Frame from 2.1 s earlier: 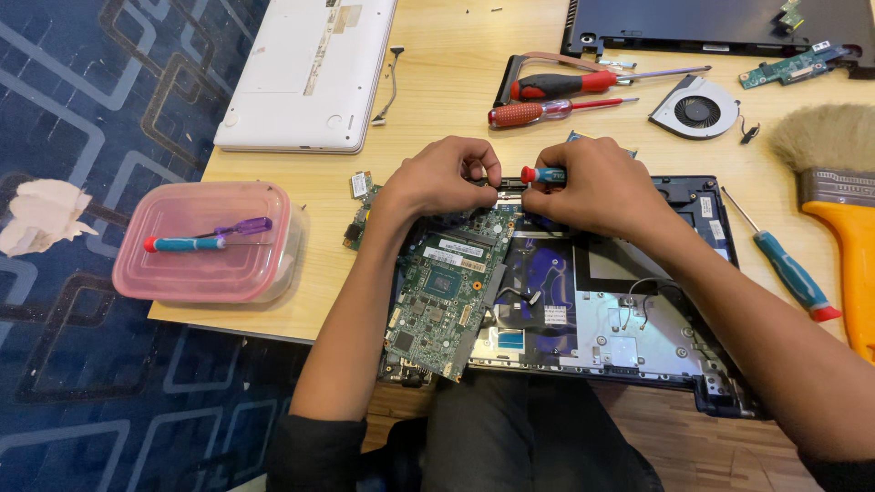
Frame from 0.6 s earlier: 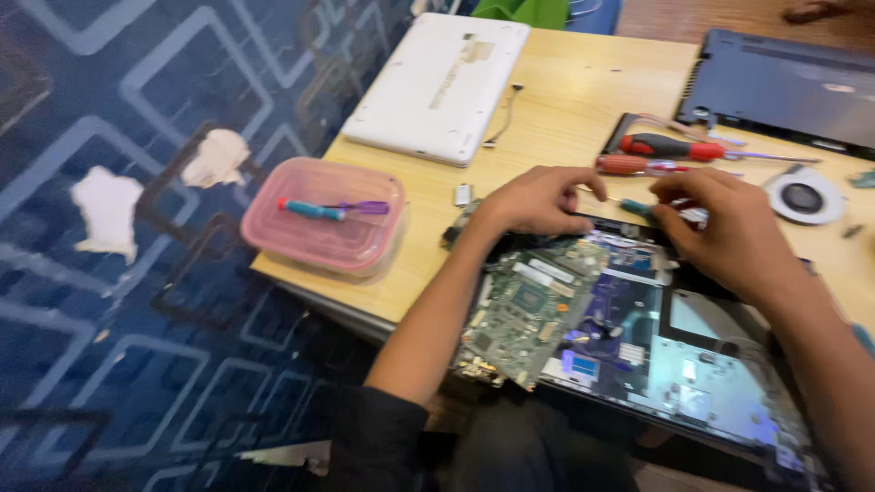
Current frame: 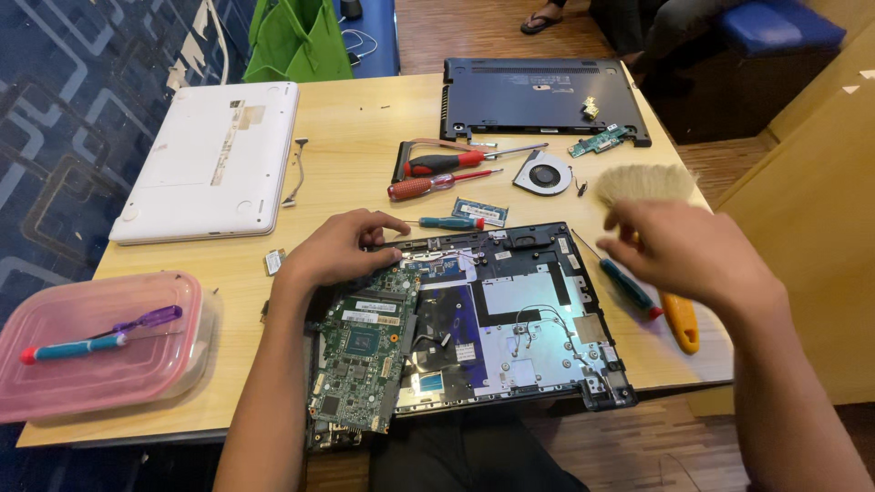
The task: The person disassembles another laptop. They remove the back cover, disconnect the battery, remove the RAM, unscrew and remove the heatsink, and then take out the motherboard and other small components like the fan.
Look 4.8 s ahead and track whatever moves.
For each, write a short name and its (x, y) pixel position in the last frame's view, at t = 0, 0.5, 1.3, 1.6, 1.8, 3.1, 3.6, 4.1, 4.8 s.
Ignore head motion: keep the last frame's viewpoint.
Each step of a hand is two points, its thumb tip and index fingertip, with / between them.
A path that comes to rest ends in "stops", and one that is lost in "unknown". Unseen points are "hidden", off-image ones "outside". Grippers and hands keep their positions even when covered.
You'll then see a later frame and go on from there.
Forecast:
larger teal screwdriver with red cap: (623, 283) (505, 247) (445, 253) (442, 262) (441, 263) (423, 274) (451, 274) stops
left hand: (396, 254)/(407, 235) (394, 250)/(393, 250) (394, 254)/(395, 244) (392, 254)/(394, 244) (392, 254)/(394, 244) (389, 254)/(392, 243) (382, 252)/(394, 241) (398, 249)/(403, 250) (399, 248)/(401, 252)
right hand: (601, 240)/(614, 234) (520, 267)/(504, 235) (439, 269)/(428, 258) (438, 270)/(425, 261) (438, 272)/(425, 262) (445, 292)/(417, 273) (458, 288)/(442, 267) (459, 289)/(444, 268) (455, 295)/(442, 269)

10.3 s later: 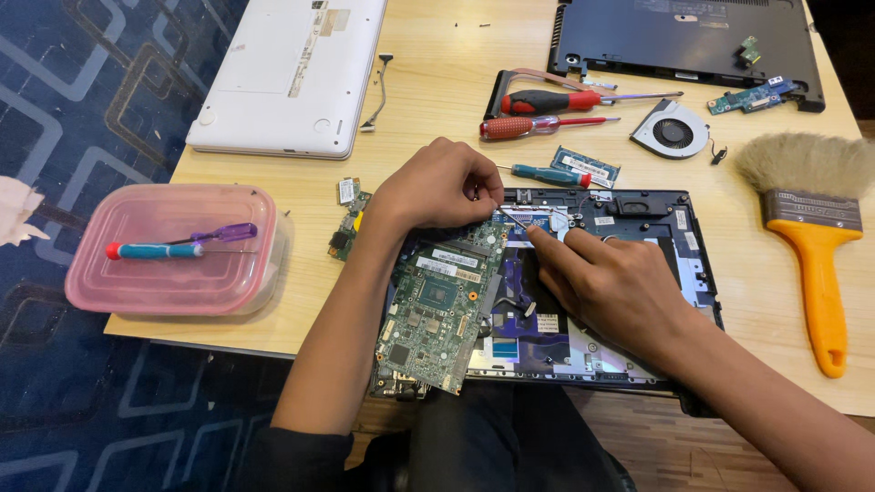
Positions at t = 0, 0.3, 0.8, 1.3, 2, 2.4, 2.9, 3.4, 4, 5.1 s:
larger teal screwdriver with red cap: (533, 234) (537, 235) (608, 237) (591, 242) (579, 236) (564, 237) (554, 237) stops
left hand: (490, 206)/(494, 209) (496, 208)/(495, 209) (514, 206)/(494, 205) (514, 204)/(497, 205) (512, 206)/(496, 205) (505, 207)/(498, 206) stops
right hand: (548, 259)/(532, 240) (554, 258)/(537, 242) (594, 240)/(579, 220) (588, 244)/(573, 227) (581, 248)/(568, 227) (575, 259)/(563, 237) (571, 264)/(557, 240) (567, 261)/(553, 238) (575, 259)/(563, 240) (569, 255)/(554, 237)

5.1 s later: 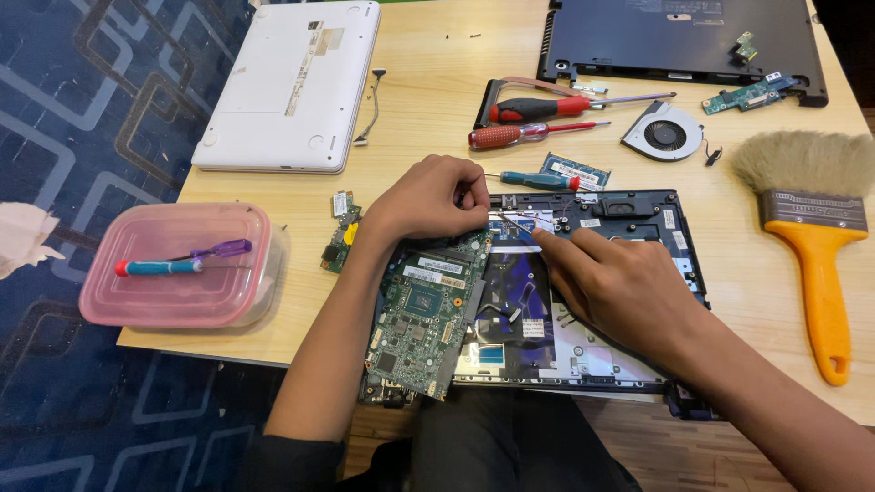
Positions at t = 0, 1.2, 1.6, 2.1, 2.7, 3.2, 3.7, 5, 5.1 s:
larger teal screwdriver with red cap: (543, 239) (615, 183) (558, 251) (571, 253) stops
left hand: (494, 220)/(480, 216) (481, 201)/(478, 208) (496, 209)/(478, 209) (497, 209)/(477, 207) (497, 206)/(476, 206) (517, 206)/(476, 209) (518, 206)/(478, 210) (507, 206)/(477, 210) (507, 206)/(478, 209)
right hand: (555, 263)/(540, 244) (598, 198)/(607, 175) (553, 274)/(579, 276) (556, 262)/(573, 255) (557, 260)/(574, 256) (557, 259)/(575, 255) (560, 257)/(575, 252) (567, 271)/(573, 264) (563, 271)/(572, 263)

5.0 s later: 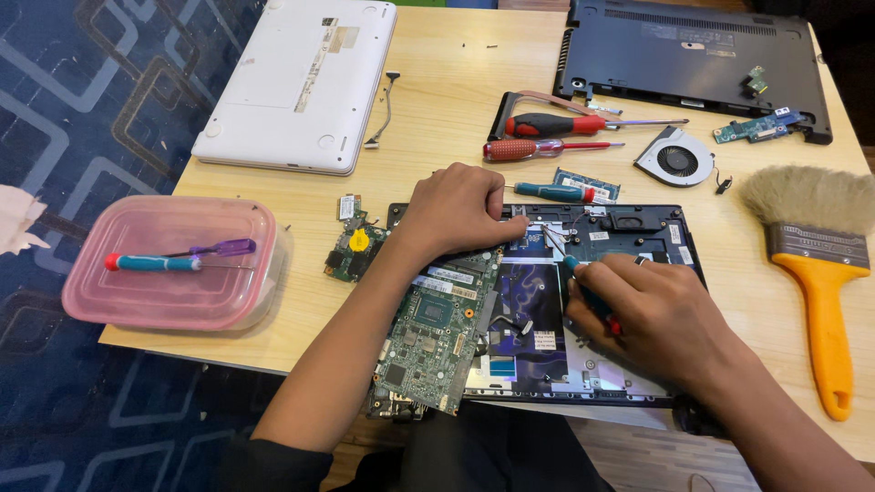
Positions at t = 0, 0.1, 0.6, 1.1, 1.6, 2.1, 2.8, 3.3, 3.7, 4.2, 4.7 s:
larger teal screwdriver with red cap: (582, 279) (583, 278) (603, 271) (596, 203) (595, 174) (594, 180) (596, 181) (574, 185) (565, 195) (579, 184) (582, 181)
left hand: (520, 222)/(490, 223) (521, 222)/(490, 223) (521, 221)/(492, 221) (526, 226)/(536, 227) (520, 229)/(527, 232) (518, 232)/(518, 235) (524, 240)/(531, 228) (524, 241)/(535, 228) (521, 242)/(526, 231) (518, 232)/(517, 232) (519, 239)/(528, 231)
right hand: (580, 292)/(588, 286) (576, 292)/(587, 285) (589, 276)/(602, 269) (576, 243)/(569, 225) (575, 211)/(580, 201) (574, 222)/(583, 209) (577, 222)/(589, 217) (571, 226)/(563, 212) (566, 228)/(564, 222) (566, 227)/(566, 216) (567, 229)/(570, 215)

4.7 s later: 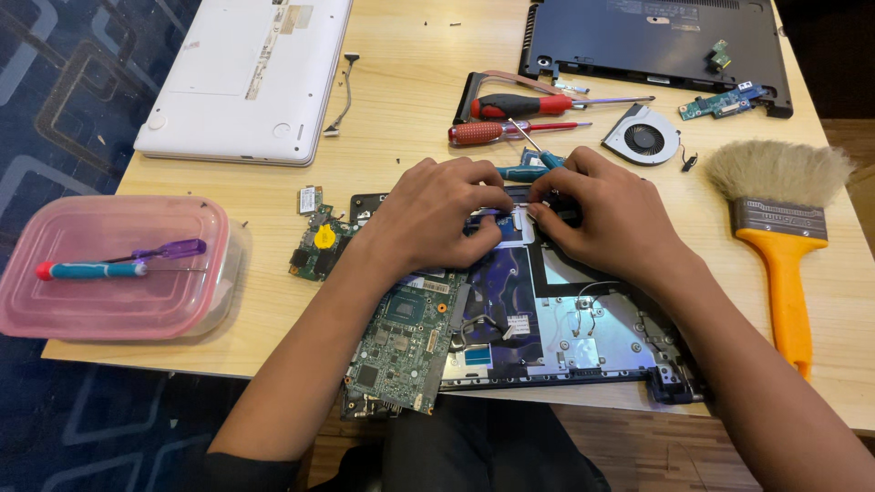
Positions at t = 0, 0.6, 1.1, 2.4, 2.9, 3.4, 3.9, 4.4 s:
larger teal screwdriver with red cap: (551, 161) (604, 164) (626, 150) (594, 160) (605, 160) (599, 180) (600, 177) (592, 173)
right hand: (538, 211)/(540, 197) (575, 183)/(579, 143) (597, 159)/(578, 155) (563, 168)/(561, 173) (570, 165)/(568, 170) (570, 182)/(567, 181) (564, 182)/(562, 177) (562, 177)/(558, 179)

